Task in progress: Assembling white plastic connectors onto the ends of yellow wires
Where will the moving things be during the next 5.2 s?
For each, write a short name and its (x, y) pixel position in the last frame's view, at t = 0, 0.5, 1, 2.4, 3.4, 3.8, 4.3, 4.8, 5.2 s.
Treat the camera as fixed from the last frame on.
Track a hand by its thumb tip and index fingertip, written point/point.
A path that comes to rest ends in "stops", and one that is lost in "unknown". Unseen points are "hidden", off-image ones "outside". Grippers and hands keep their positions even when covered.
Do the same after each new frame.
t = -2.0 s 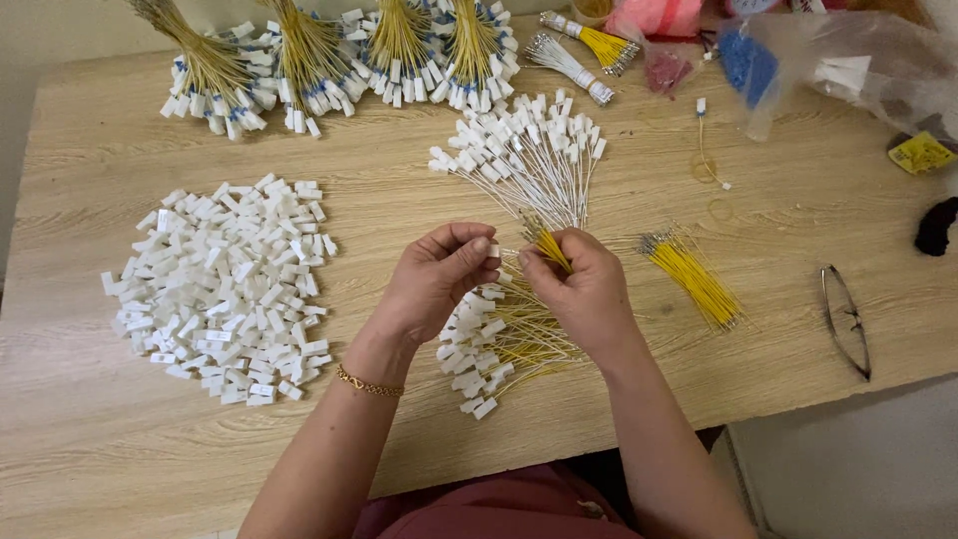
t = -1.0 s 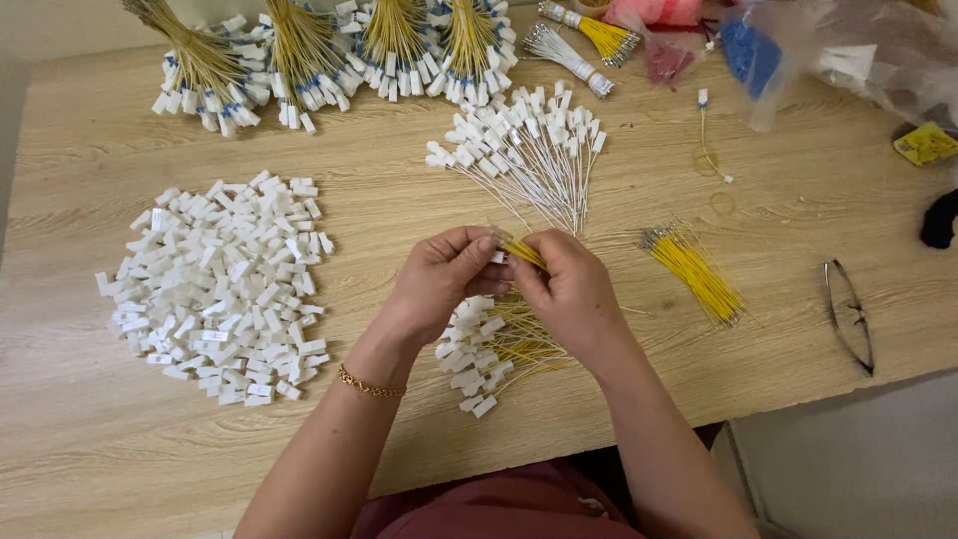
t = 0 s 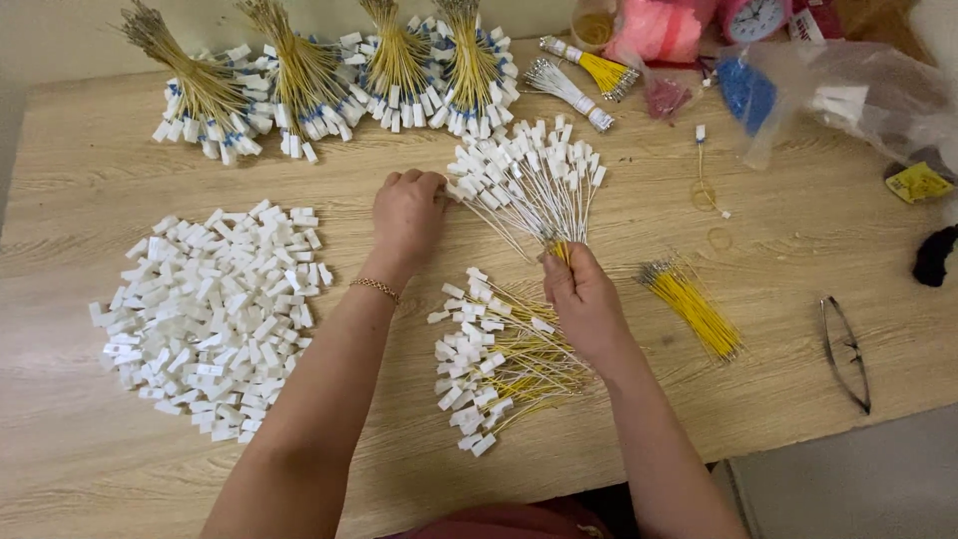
bunch of yellow wires: (560, 252) (546, 261) (552, 284) (532, 288) (538, 284) (531, 289) (546, 279) (566, 262) (565, 267)
white connector with white wire: (448, 187) (422, 186) (475, 275) (498, 286) (501, 279) (503, 288) hidden hidden hidden
white connector with white wire: hidden hidden hidden hidden hidden hidden hidden (448, 182) (439, 206)
left hand: (443, 197)/(442, 186) (420, 192)/(421, 180) (481, 276)/(482, 254) (494, 287)/(499, 264) (498, 279)/(502, 252) (500, 289)/(508, 268) (478, 279)/(487, 258) (442, 193)/(442, 181) (430, 213)/(433, 204)
right hand: (552, 256)/(546, 275) (530, 274)/(533, 290) (520, 293)/(522, 294) (523, 294)/(530, 289) (527, 293)/(533, 290) (528, 298)/(528, 292) (536, 294)/(539, 307) (553, 273)/(558, 296) (538, 280)/(541, 286)

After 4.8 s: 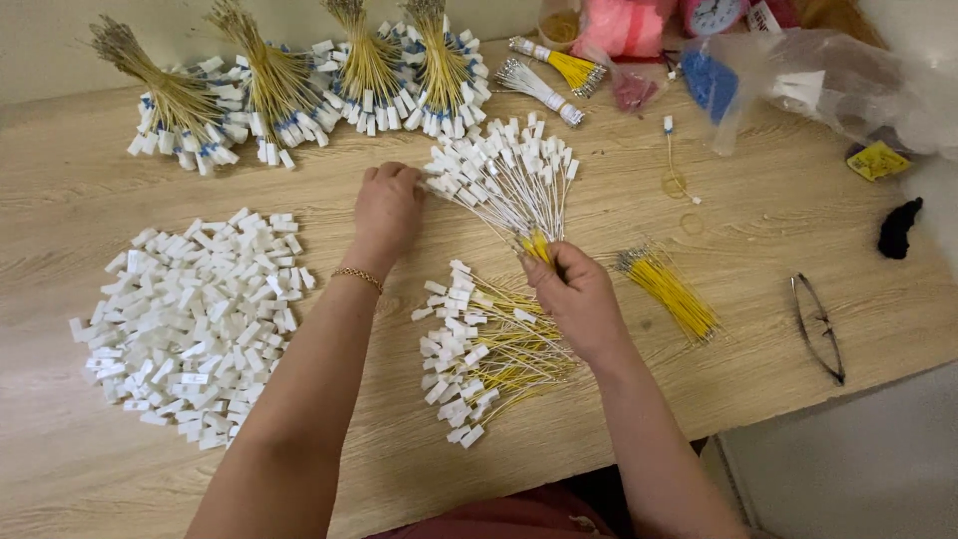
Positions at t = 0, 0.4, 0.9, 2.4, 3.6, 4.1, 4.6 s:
bunch of yellow wires: (539, 249) (539, 254) (540, 267) (515, 272) (502, 278) (533, 251) (530, 263)
white connector with white wire: (425, 181) (417, 204) (435, 236) (474, 279) (471, 292) hidden hidden
white connector with white wire: hidden hidden (439, 210) (439, 210) (439, 210) (443, 207) (440, 236)
left hand: (420, 192)/(419, 180) (409, 212)/(411, 203) (437, 248)/(437, 233) (468, 273)/(468, 261) (468, 265)/(469, 254) (444, 214)/(446, 202) (441, 248)/(445, 232)
right hand: (527, 260)/(533, 282) (514, 267)/(516, 274) (510, 266)/(510, 280) (503, 285)/(506, 288) (499, 288)/(508, 306) (529, 260)/(523, 279) (501, 271)/(504, 278)

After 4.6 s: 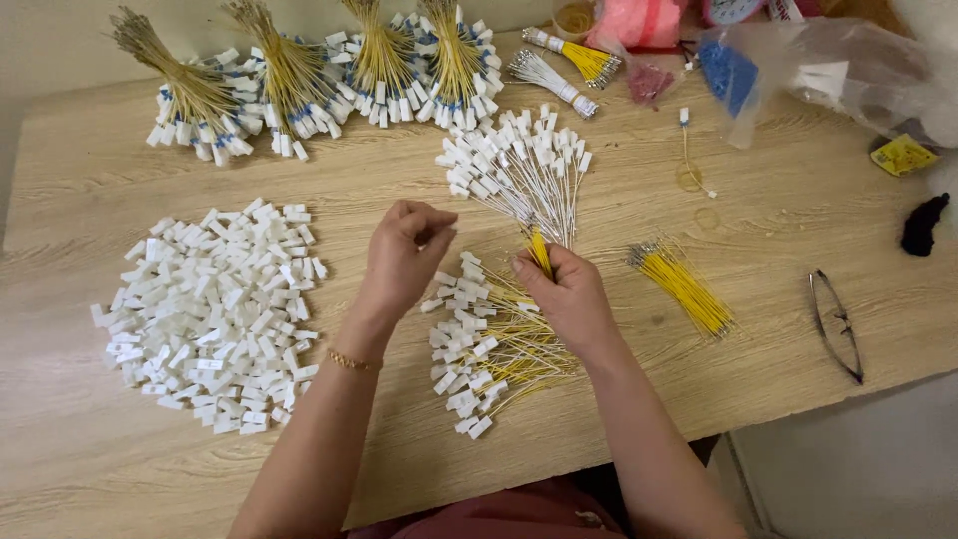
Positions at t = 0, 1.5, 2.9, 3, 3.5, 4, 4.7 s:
bunch of yellow wires: (540, 252) (541, 268) (526, 276) (526, 276) (584, 228) (559, 234) (544, 249)
white connector with white wire: (451, 225) (490, 269) (504, 283) (505, 284) hidden hidden hidden
white connector with white wire: hidden hidden hidden hidden hidden (473, 187) (504, 239)
left hand: (452, 237)/(456, 221) (485, 265)/(483, 249) (502, 283)/(497, 265) (502, 284)/(498, 267) (457, 210)/(454, 189) (471, 195)/(466, 181) (508, 252)/(507, 231)
right hand: (512, 259)/(514, 267) (517, 278)/(523, 276) (516, 283)/(517, 282) (516, 282)/(518, 283) (576, 236)/(562, 246) (556, 243)/(545, 246) (532, 265)/(531, 273)

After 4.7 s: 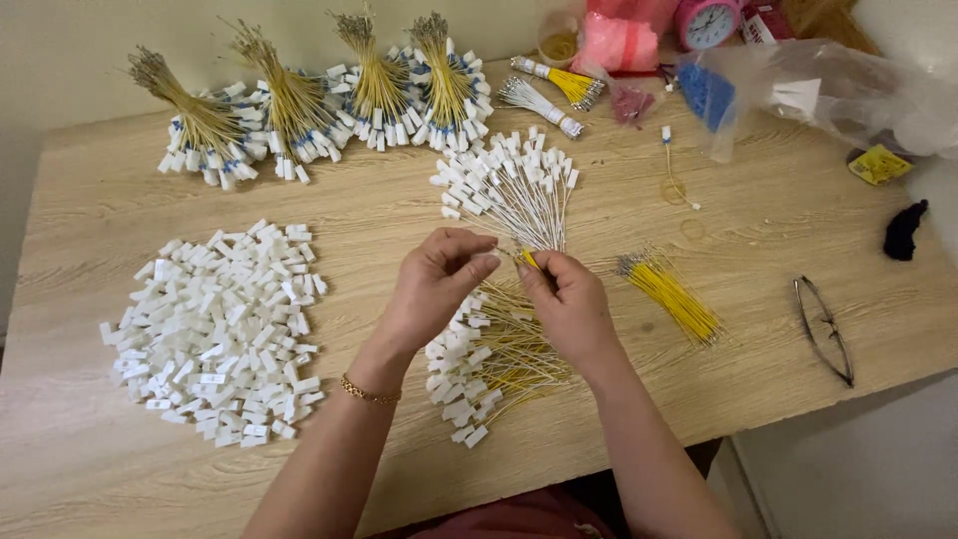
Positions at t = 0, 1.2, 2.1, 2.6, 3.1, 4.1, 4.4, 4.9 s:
bunch of yellow wires: (530, 259) (544, 274) (540, 275) (529, 278) (523, 279) (569, 252) (566, 256) (564, 268)
white connector with white wire: (493, 250) (480, 268) (494, 273) (498, 280) (501, 283) hidden hidden hidden
white connector with white wire: hidden hidden hidden hidden hidden (460, 215) (452, 227) (462, 242)
left hand: (496, 262)/(495, 242) (480, 264)/(480, 250) (495, 271)/(493, 258) (494, 275)/(492, 262) (497, 281)/(496, 271) (459, 228)/(457, 214) (453, 237)/(449, 227) (462, 245)/(464, 236)
right hand: (519, 274)/(519, 281) (517, 283)/(517, 289) (518, 285)/(526, 288) (512, 283)/(517, 301) (514, 286)/(521, 301) (545, 259)/(547, 259) (543, 256)/(535, 249) (531, 265)/(529, 264)

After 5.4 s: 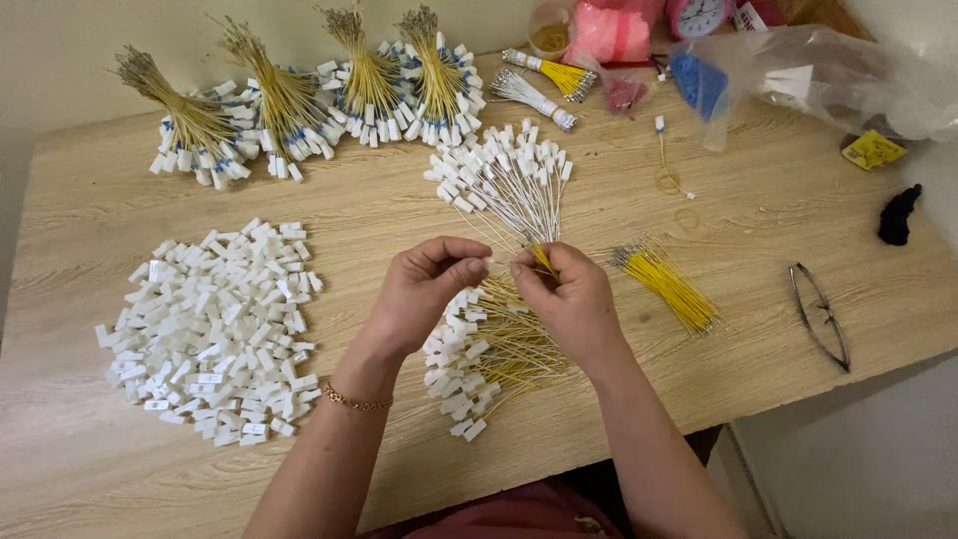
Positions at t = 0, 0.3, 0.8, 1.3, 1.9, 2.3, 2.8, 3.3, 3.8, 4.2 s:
white connector with white wire: hidden hidden hidden hidden hidden hidden hidden (470, 210) (498, 251) (502, 268)
left hand: (483, 266)/(487, 250) (479, 262)/(482, 248) (487, 265)/(490, 253) (484, 263)/(488, 254) (484, 258)/(487, 250) (492, 268)/(493, 259) (465, 216)/(465, 198) (468, 219)/(470, 213) (495, 262)/(498, 245) (497, 265)/(500, 261)
right hand: (513, 273)/(515, 270) (510, 275)/(509, 271) (506, 277)/(511, 274) (509, 267)/(510, 277) (507, 269)/(510, 278) (509, 271)/(508, 282) (536, 256)/(532, 266) (530, 255)/(525, 255) (511, 267)/(509, 271) (511, 274)/(516, 280)

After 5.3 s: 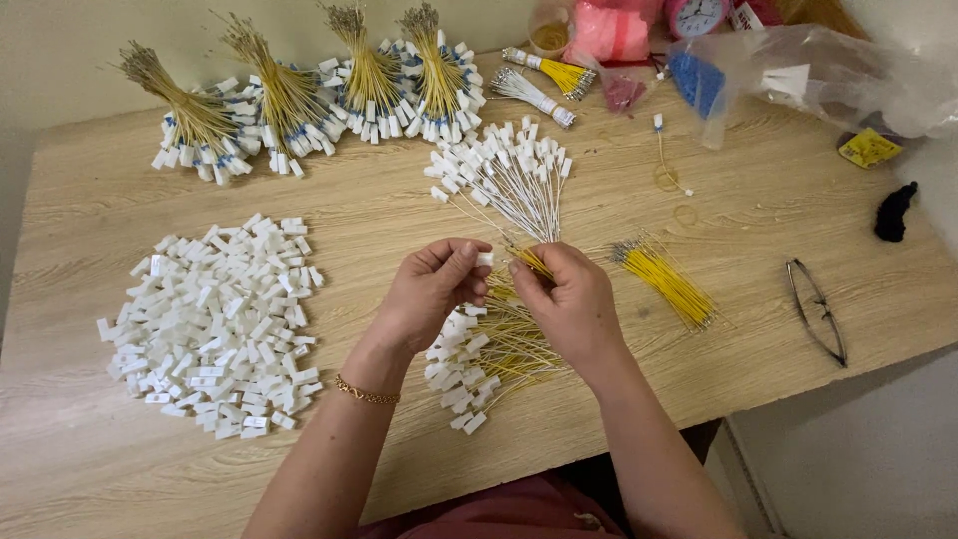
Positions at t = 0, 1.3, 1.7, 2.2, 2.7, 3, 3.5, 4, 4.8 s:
bunch of yellow wires: (531, 262) (515, 257) (541, 237) (526, 245) (519, 259) (512, 263) (516, 258) (526, 257) (533, 260)
white connector with white wire: (439, 193) (439, 193) (441, 192) (450, 209) (500, 259) stops
left hand: (472, 243)/(488, 249) (489, 248)/(492, 256) (441, 202)/(439, 192) (446, 218)/(449, 204) (494, 263)/(494, 253) (497, 258)/(497, 257) (500, 256)/(498, 254) (500, 256)/(500, 251) (486, 261)/(488, 247)
right hand: (515, 267)/(519, 271) (507, 269)/(511, 285) (535, 248)/(525, 261) (527, 256)/(525, 264) (512, 271)/(509, 271) (505, 275)/(508, 276) (506, 267)/(510, 278) (508, 266)/(510, 273) (518, 268)/(521, 271)

